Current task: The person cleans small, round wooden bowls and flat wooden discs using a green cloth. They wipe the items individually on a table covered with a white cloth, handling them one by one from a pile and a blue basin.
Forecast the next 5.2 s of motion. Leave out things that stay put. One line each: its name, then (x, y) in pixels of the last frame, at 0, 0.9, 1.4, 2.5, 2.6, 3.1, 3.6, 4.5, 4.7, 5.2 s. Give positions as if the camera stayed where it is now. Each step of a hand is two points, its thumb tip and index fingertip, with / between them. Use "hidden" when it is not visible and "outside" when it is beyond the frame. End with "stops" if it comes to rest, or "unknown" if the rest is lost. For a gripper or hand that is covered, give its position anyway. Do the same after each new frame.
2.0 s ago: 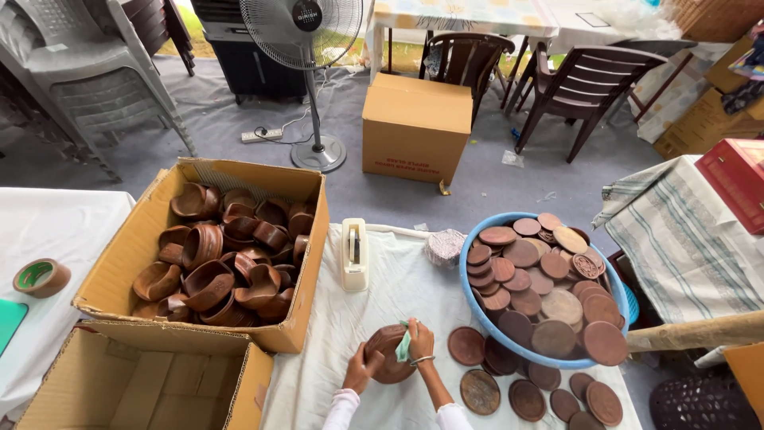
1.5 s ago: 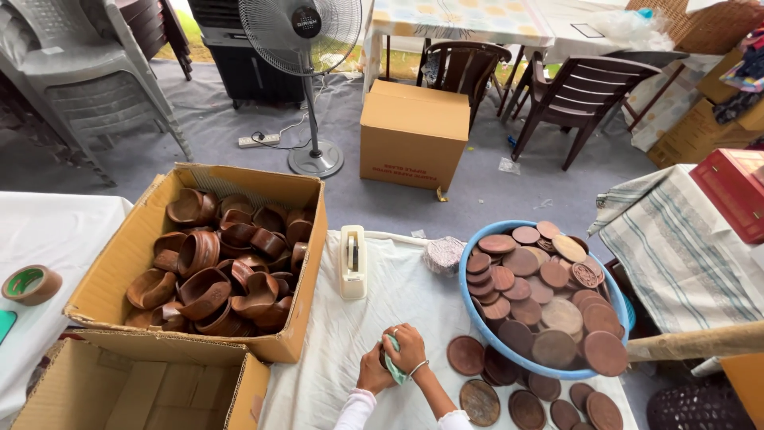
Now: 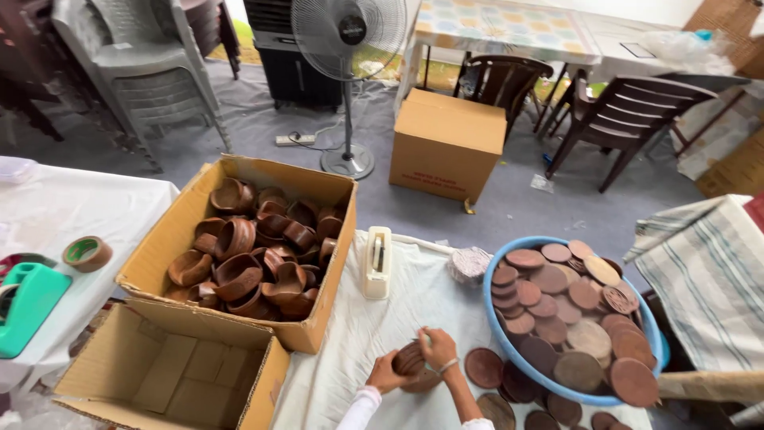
octagonal wooden bowl: (415, 365) (422, 351) (415, 355) (404, 349) (403, 351) (404, 348) (405, 344) (407, 347) stops
green cloth: (424, 339) (429, 356) (432, 364) (392, 350) (390, 349) (409, 340) (395, 332) (394, 350) (396, 340) (420, 350)
left hand: (418, 375)/(407, 358) (416, 356)/(410, 346) (417, 370)/(403, 347) (403, 379)/(380, 330) (402, 378)/(381, 330) (407, 379)/(382, 330) (402, 371)/(385, 326) (402, 380)/(389, 326) stops
right hand: (419, 332)/(420, 331) (406, 336)/(405, 331) (448, 341)/(437, 346) (395, 363)/(389, 351) (391, 359)/(385, 345) (407, 347)/(408, 336) (395, 332)/(401, 330) (395, 358)/(392, 352) (406, 346)/(407, 342) (413, 328)/(415, 336)

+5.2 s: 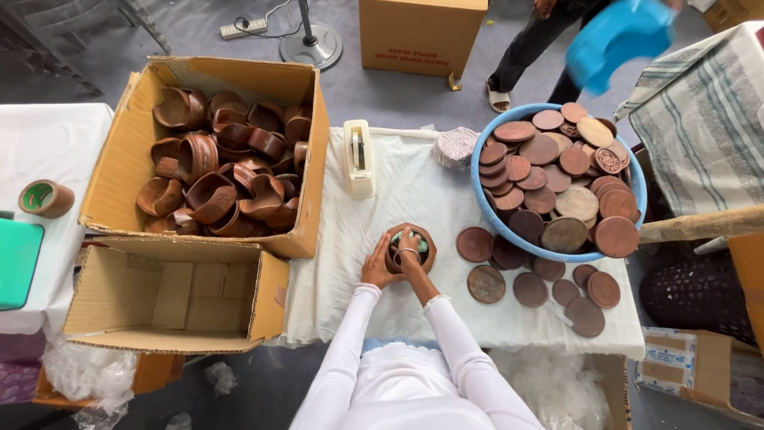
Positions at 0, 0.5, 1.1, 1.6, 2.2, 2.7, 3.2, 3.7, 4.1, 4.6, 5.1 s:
octagonal wooden bowl: (408, 250) (407, 250) (411, 242) (408, 248) (420, 232) stops
green cloth: (418, 245) (401, 245) (403, 245) (441, 217) (464, 191) (490, 197) stops
small light tan wooden disc: (594, 131) (594, 131) (594, 131) (594, 131) (594, 131) (594, 131) (594, 131) (590, 105) (612, 127) (530, 163) (447, 200)
left hand: (407, 279)/(387, 232) (406, 279)/(386, 232) (409, 272)/(387, 226) (405, 276)/(385, 227) (380, 281)/(377, 265) (380, 270)/(377, 264) (386, 257)/(375, 248) (383, 252)/(371, 242) (388, 245)/(374, 237) (389, 254)/(377, 244) (385, 269)/(373, 255)
right hand: (407, 226)/(410, 233) (401, 276)/(399, 265) (398, 248)/(403, 248) (436, 222)/(441, 207) (456, 210)/(455, 201) (455, 233)/(457, 222) (569, 163)/(595, 150) (571, 109)/(595, 97) (579, 116)/(598, 107) (590, 111)/(590, 112) (458, 200)/(464, 196)

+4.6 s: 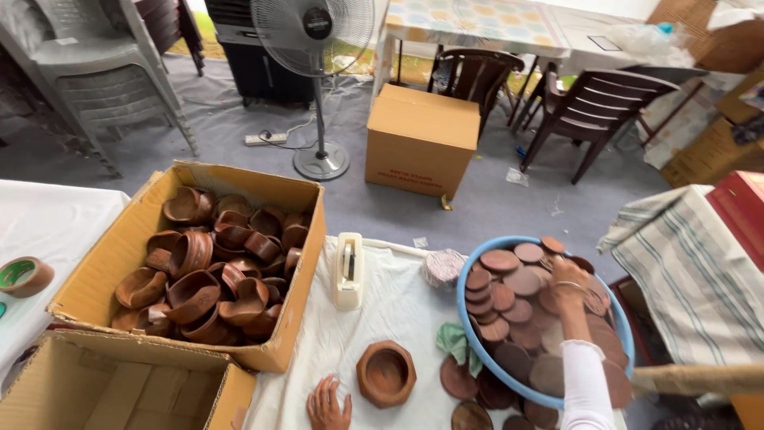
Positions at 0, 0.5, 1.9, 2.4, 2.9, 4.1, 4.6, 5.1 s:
small light tan wooden disc: (500, 310) (416, 339) (392, 327) (392, 327) (392, 327) (392, 327) (391, 324) (365, 371)
olive-brown wooden disc: (541, 384) (541, 384) (400, 383) (365, 379) (379, 383) hidden hidden hidden
pale beige wooden disc: (551, 348) (551, 348) (551, 348) (547, 348) (423, 363) (367, 370) (367, 370) hidden
left hand: (349, 392)/(337, 379) (341, 411)/(330, 393) (400, 381)/(402, 360) (363, 380)/(361, 366) (365, 381)/(373, 373) (339, 381)/(323, 361) (337, 396)/(326, 372) (333, 399)/(323, 375)
right hand: (555, 268)/(555, 268) (426, 341)/(433, 337) (464, 387)/(465, 374) (555, 378)/(548, 352) (442, 361)/(440, 357) (392, 342)/(398, 337) (392, 328)/(406, 323) (374, 377)/(386, 361)

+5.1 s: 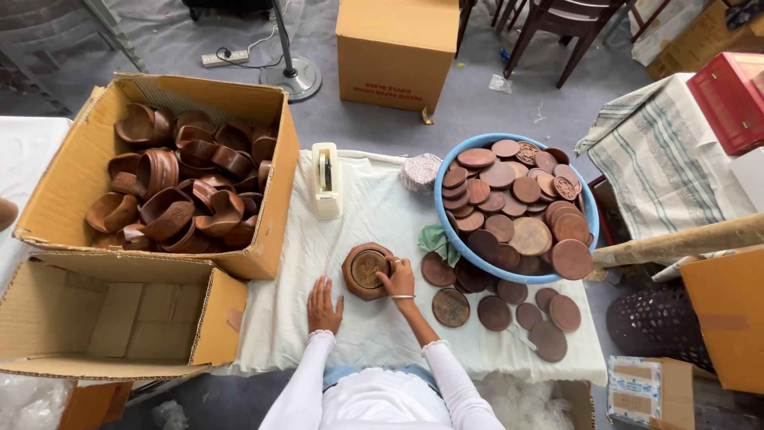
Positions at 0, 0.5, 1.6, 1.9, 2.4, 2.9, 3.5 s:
tan wooden disc with carved flower: (530, 235) (530, 235) (544, 228) (418, 240) (367, 256) (375, 260) (369, 263)
left hand: (341, 294)/(329, 275) (346, 295)/(336, 279) (350, 289)/(340, 273) (365, 264)/(375, 257) (363, 257)/(359, 255) (373, 280)/(352, 253) (360, 258)/(346, 253)
right hand: (377, 271)/(388, 257) (453, 245)/(460, 237) (527, 219)/(540, 208) (423, 255)/(422, 249) (394, 265)/(404, 247) (384, 265)/(402, 248) (380, 255)/(385, 257)

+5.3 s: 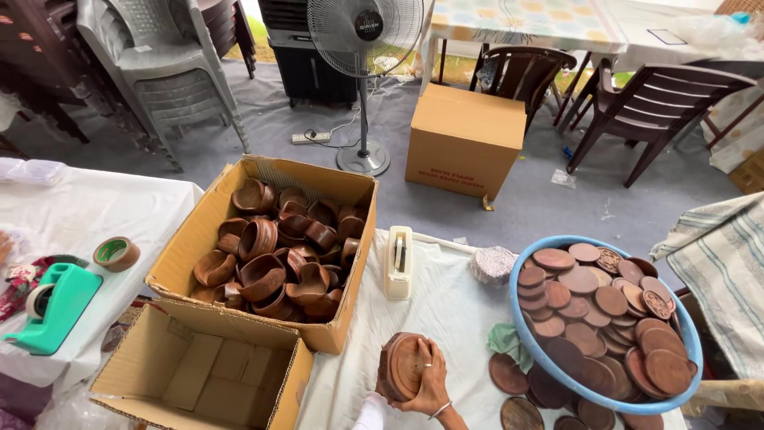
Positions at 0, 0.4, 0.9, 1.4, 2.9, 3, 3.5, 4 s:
octagonal wooden bowl: (405, 367) (407, 370) (441, 358) (399, 356) (431, 349) stops
green cloth: (506, 342) (506, 342) (506, 342) (506, 342) (499, 336) (492, 335) (483, 372) (472, 380)
tan wooden disc with carved flower: hidden hidden (384, 345) (360, 351) (367, 359) (364, 352) stops
left hand: (375, 397)/(397, 387) (394, 366)/(408, 359) (401, 353)/(385, 331) (367, 341)/(375, 336) (400, 378)/(386, 353) (398, 374)/(384, 351) (385, 362)/(382, 338) (374, 367)/(363, 345)
right hand: (390, 403)/(422, 338) (389, 402)/(423, 348) (451, 366)/(440, 349) (389, 393)/(410, 335) (493, 351)/(516, 334) (486, 348)/(502, 334) (470, 372)/(480, 367) (448, 391)/(465, 373)

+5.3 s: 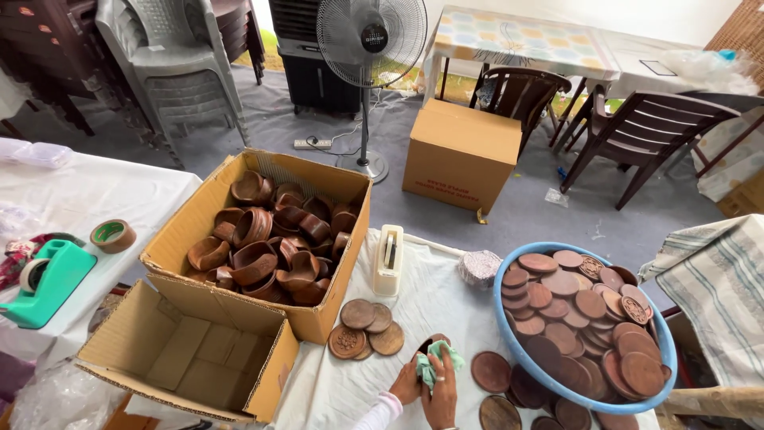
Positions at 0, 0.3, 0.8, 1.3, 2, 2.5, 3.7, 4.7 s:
octagonal wooden bowl: (432, 357) (427, 354) (428, 356) (422, 360) (430, 355) (435, 357) (426, 351) (424, 342)
green cloth: (434, 362) (425, 350) (442, 329) (427, 345) (450, 372) (434, 359) (430, 335) hidden
left hand: (428, 371)/(428, 352) (426, 364)/(422, 349) (436, 374)/(423, 354) (435, 372)/(427, 353) (430, 390)/(439, 377) (434, 392)/(415, 333) (430, 383)/(411, 326) (429, 378)/(408, 325)
right hand: (427, 377)/(432, 351) (414, 355)/(428, 341) (440, 324)/(441, 327) (414, 348)/(426, 332) (450, 377)/(461, 357) (434, 370)/(428, 359) (424, 345)/(427, 344) (419, 349)/(425, 351)

